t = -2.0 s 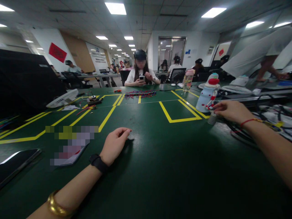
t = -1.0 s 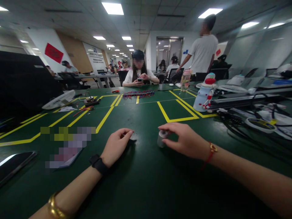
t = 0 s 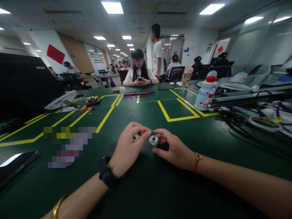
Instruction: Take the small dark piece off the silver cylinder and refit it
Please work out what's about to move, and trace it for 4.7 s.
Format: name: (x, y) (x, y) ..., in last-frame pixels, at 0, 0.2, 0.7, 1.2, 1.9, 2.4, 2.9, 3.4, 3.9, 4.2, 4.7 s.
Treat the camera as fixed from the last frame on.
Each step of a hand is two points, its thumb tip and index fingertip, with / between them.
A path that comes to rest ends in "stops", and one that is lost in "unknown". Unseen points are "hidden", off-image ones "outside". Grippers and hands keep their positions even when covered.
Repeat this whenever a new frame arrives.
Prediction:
silver metal cylinder: (154, 143) (155, 143) (180, 120) (195, 118) (214, 117) stops
small dark ring-shaped piece: (151, 132) (149, 145) (150, 148) (150, 148) hidden hidden hidden hidden hidden hidden hidden
left hand: (149, 133)/(151, 134) (148, 142)/(150, 143) (139, 135)/(140, 132) (126, 129)/(126, 128) (126, 130)/(127, 129) stops
right hand: (156, 152)/(153, 133) (157, 150)/(153, 134) (178, 123)/(179, 117) (191, 116)/(197, 108) (207, 102)/(206, 103) (216, 109)/(216, 110) (217, 110)/(217, 111) (215, 108)/(217, 109) (217, 108)/(219, 110) (216, 109)/(218, 110) (215, 111)/(217, 111)

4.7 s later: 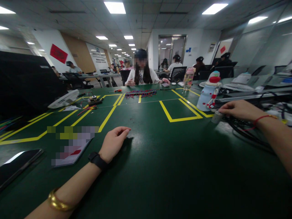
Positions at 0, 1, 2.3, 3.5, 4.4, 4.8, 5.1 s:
silver metal cylinder: (217, 118) (216, 119) (159, 140) (214, 121) stops
left hand: (130, 130)/(131, 130) (130, 130)/(131, 130) (151, 139)/(152, 137) (129, 129)/(131, 129) (130, 131)/(131, 132) stops
right hand: (218, 112)/(221, 112) (217, 114)/(218, 111) (160, 147)/(159, 130) (159, 153)/(150, 149) (215, 106)/(219, 106) (213, 115)/(217, 115) (214, 115)/(217, 114)

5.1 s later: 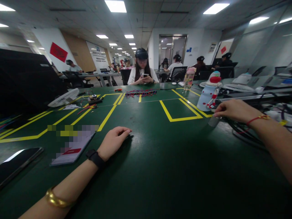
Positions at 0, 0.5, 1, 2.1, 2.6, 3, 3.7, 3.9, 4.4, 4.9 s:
silver metal cylinder: (214, 121) (214, 121) (216, 121) (158, 144) (157, 144) (159, 144) (210, 116) (211, 117) (215, 121) (215, 121)
small dark ring-shaped piece: hidden hidden hidden hidden (157, 138) (153, 147) (154, 150) (154, 150) hidden hidden
left hand: (130, 130)/(131, 132) (131, 130)/(131, 132) (131, 130)/(132, 132) (134, 130)/(135, 131) (158, 138)/(160, 138) (152, 145)/(152, 146) (124, 125)/(126, 127) stops
right hand: (214, 115)/(218, 114) (216, 116)/(216, 114) (216, 120)/(220, 115) (161, 148)/(155, 136) (157, 151)/(159, 137) (159, 151)/(158, 135) (205, 117)/(210, 113) (205, 121)/(211, 115) (168, 145)/(161, 147) (216, 114)/(218, 115)

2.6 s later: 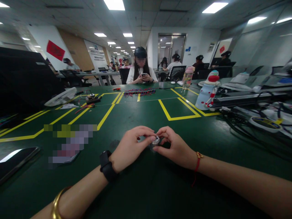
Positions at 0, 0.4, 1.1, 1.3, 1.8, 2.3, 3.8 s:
silver metal cylinder: (155, 142) (158, 142) (208, 115) (209, 116) (213, 120) stops
small dark ring-shaped piece: (156, 136) (151, 145) (152, 149) (152, 149) hidden hidden hidden
left hand: (156, 136)/(158, 137) (150, 144)/(150, 144) (122, 124)/(125, 126) stops
right hand: (156, 150)/(157, 135) (157, 150)/(156, 134) (203, 116)/(208, 112) (203, 119)/(209, 114) (167, 144)/(160, 146) (214, 113)/(216, 113) (212, 116)/(215, 114)

